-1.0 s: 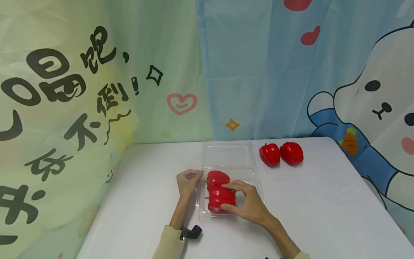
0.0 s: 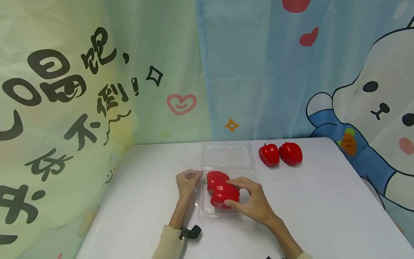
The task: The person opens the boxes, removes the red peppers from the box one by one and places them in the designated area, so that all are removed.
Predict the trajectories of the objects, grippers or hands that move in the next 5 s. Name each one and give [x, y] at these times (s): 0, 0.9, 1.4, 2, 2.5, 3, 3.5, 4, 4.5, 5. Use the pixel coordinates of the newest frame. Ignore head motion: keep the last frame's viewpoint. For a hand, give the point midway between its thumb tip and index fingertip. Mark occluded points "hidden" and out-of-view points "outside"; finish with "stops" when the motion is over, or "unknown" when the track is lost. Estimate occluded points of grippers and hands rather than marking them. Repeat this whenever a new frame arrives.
red bell pepper: [225, 196] [229, 193] [233, 189] [237, 188] [241, 186] [246, 183] [248, 182] [251, 180] [255, 177] [260, 175]
right hand: [233, 189] [237, 186] [241, 184] [246, 182] [250, 181] [254, 178] [258, 177] [262, 175] [265, 173] [271, 171]

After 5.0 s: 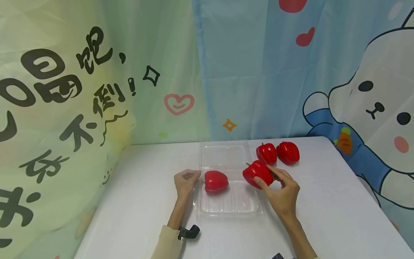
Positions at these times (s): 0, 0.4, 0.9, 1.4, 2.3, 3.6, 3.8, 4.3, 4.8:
red bell pepper: [258, 175] [263, 174] [266, 174] [270, 174] [275, 176] [277, 180] stops
right hand: [269, 170] [273, 169] [278, 169] [282, 169] [286, 171] [287, 175] [286, 175] stops

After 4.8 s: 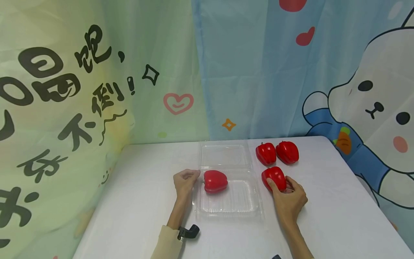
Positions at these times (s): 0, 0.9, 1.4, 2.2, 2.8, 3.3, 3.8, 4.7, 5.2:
right hand: [283, 176] [285, 175] [283, 171] [254, 172] [237, 174] [226, 175] [224, 176] stops

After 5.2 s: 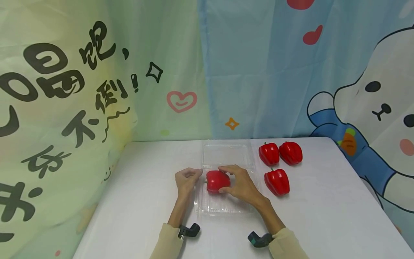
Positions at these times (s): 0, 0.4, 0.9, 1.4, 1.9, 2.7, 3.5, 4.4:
red bell pepper: [218, 181] [219, 185] [220, 185] [221, 184] [222, 183] [224, 181] [230, 177] [237, 174]
right hand: [226, 178] [224, 181] [226, 183] [227, 181] [228, 180] [230, 178] [236, 174] [243, 172]

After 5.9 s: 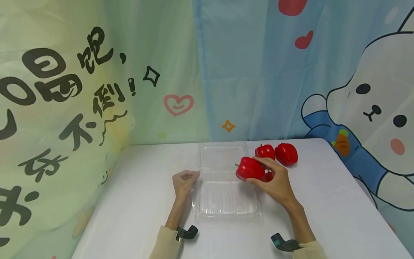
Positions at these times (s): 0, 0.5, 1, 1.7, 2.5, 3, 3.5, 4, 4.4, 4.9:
red bell pepper: [250, 170] [255, 169] [260, 168] [270, 166] [282, 166] [290, 166] [296, 168] [299, 173] [298, 174] [298, 176]
right hand: [258, 167] [262, 166] [268, 165] [278, 162] [290, 162] [298, 161] [305, 163] [307, 167] [308, 169] [308, 171]

